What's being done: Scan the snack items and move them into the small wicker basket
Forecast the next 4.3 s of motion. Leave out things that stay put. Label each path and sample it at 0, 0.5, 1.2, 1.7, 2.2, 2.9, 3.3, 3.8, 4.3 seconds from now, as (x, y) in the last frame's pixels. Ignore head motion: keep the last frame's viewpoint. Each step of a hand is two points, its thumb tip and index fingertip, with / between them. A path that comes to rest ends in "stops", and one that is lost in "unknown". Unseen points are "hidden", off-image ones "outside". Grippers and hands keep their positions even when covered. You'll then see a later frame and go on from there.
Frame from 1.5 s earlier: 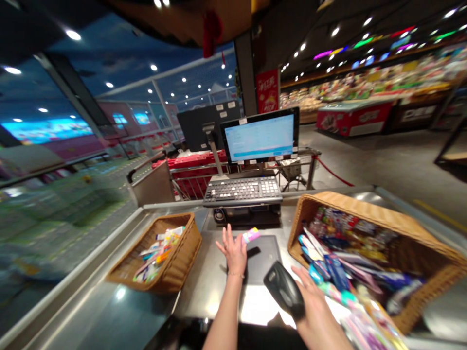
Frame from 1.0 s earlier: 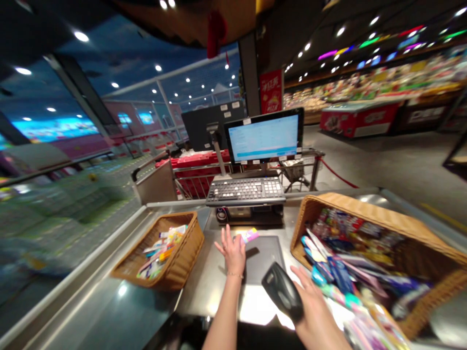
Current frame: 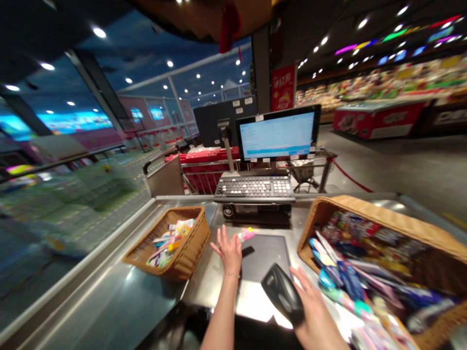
black handheld barcode scanner: (282, 293) (279, 294) (273, 296) (268, 297) (265, 298) (260, 299) (259, 299) (254, 298) (253, 299)
pink and yellow packet: (244, 235) (237, 236) (231, 237) (226, 234) (219, 235) (210, 236) (207, 235) (201, 234) (192, 234)
left hand: (237, 241)/(238, 236) (231, 241)/(231, 236) (226, 243)/(225, 238) (222, 241)/(220, 235) (214, 243)/(212, 236) (207, 244)/(204, 237) (203, 243)/(200, 236) (196, 243)/(194, 236) (187, 243)/(184, 237)
right hand: (291, 312)/(280, 277) (283, 310)/(276, 281) (284, 319)/(270, 283) (284, 319)/(267, 285) (279, 318)/(263, 283) (273, 320)/(258, 288) (271, 319)/(258, 286) (266, 317)/(251, 285) (264, 317)/(250, 285)

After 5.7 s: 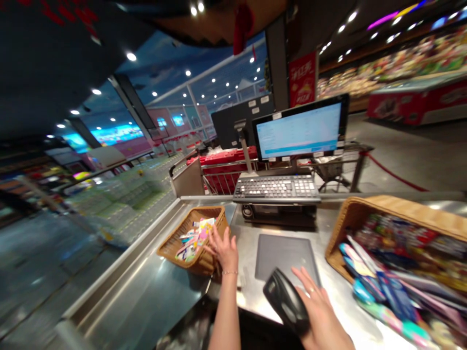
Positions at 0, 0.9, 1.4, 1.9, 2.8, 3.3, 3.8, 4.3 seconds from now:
black handheld barcode scanner: (285, 299) (293, 299) (300, 297) (308, 295) (323, 292) (332, 294) (343, 295) (356, 297)
left hand: (232, 236)/(228, 229) (246, 235)/(243, 227) (261, 235)/(260, 226) (275, 237)/(275, 227) (302, 242)/(303, 231) (314, 247)/(315, 236) (329, 252)/(331, 242) (354, 261)/(355, 250)
right hand: (300, 321)/(282, 288) (310, 324)/(290, 286) (319, 325)/(297, 286) (325, 323)/(306, 286) (343, 325)/(322, 274) (349, 323)/(328, 277) (360, 317)/(340, 279) (373, 318)/(354, 282)

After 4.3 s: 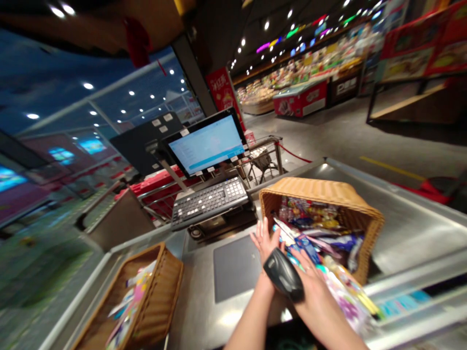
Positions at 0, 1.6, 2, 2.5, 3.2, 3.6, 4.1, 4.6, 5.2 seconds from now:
black handheld barcode scanner: (283, 274) (291, 270) (286, 274) (278, 277) (267, 282) (260, 285) (251, 289) (249, 293) (249, 294)
blue and red packet: (306, 249) hidden (293, 244) (267, 238) (238, 243) (224, 247) (216, 253) (211, 256) (205, 258)
right hand: (295, 286)/(280, 262) (302, 281)/(289, 259) (298, 285)/(283, 264) (290, 291)/(275, 267) (281, 297)/(265, 271) (277, 302)/(258, 274) (270, 304)/(250, 277) (267, 308)/(248, 280) (262, 311)/(247, 281)

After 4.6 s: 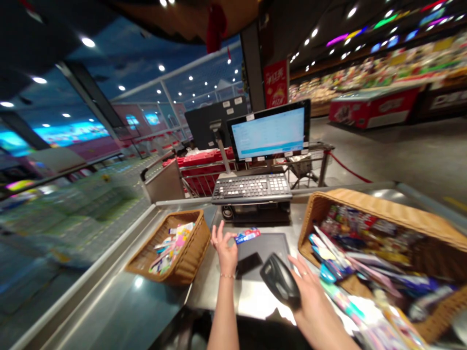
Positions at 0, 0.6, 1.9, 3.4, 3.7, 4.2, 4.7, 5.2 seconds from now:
black handheld barcode scanner: (279, 281) (278, 282) (275, 287) (270, 289) (269, 290) stops
blue and red packet: (245, 235) (240, 235) (221, 232) (199, 235) (196, 237) (193, 238) (190, 240) (185, 243)
left hand: (235, 237)/(237, 238) (230, 237)/(232, 237) (210, 239)/(213, 236) (187, 244)/(192, 240) (183, 247)/(188, 242) (179, 251)/(184, 245) (176, 255)/(181, 247) (174, 257)/(178, 250)
right hand: (298, 302)/(279, 269) (290, 303)/(276, 271) (287, 303)/(271, 274) (286, 309)/(268, 274) (286, 310)/(267, 273) (284, 309)/(266, 274) (280, 307)/(265, 274) (275, 307)/(263, 276)

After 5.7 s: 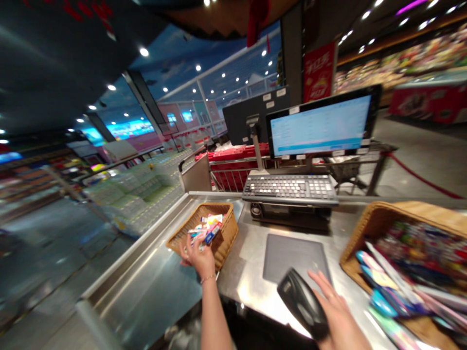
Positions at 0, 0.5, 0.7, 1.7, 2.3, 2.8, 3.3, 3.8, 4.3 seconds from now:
black handheld barcode scanner: (302, 302) (302, 303) (304, 303) (309, 304) (312, 303) (314, 301) (316, 301) (318, 302) (322, 301)
blue and red packet: (212, 233) (207, 237) (206, 238) (201, 243) stops
left hand: (204, 245)/(205, 238) (208, 237)/(204, 233) (211, 235)/(209, 233) (231, 232)/(227, 228) (239, 231)/(237, 227) (247, 231)/(245, 227) (255, 231)/(254, 227) (261, 232)/(260, 228) (271, 232)/(270, 228)
right hand: (310, 323)/(296, 287) (311, 320)/(297, 284) (312, 321)/(299, 285) (323, 323)/(305, 285) (330, 331)/(307, 286) (327, 327)/(310, 287) (330, 326)/(311, 286) (334, 330)/(315, 287) (335, 327)/(317, 285)

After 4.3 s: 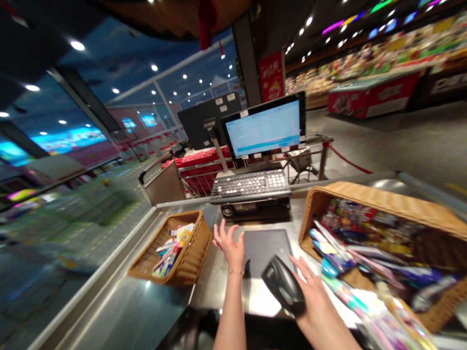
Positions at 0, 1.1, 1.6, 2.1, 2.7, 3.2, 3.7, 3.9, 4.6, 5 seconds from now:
black handheld barcode scanner: (283, 284) (292, 282) (297, 279) (303, 277) (309, 277) (317, 278) (324, 277) (327, 277) (333, 276) (334, 276)
left hand: (239, 232)/(238, 228) (254, 231)/(254, 226) (263, 230)/(264, 225) (274, 231)/(275, 226) (284, 234)/(287, 229) (296, 240)/(299, 235) (312, 242)/(313, 237) (319, 242)/(319, 238) (328, 240)/(331, 239) (328, 238)/(329, 239)
right hand: (294, 303)/(279, 270) (299, 299)/(288, 266) (310, 299)/(295, 267) (313, 297)/(301, 266) (315, 293)/(305, 269) (325, 292)/(314, 268) (326, 287)/(320, 265) (331, 287)/(323, 266) (338, 289)/(331, 266) (342, 287)/(335, 265)

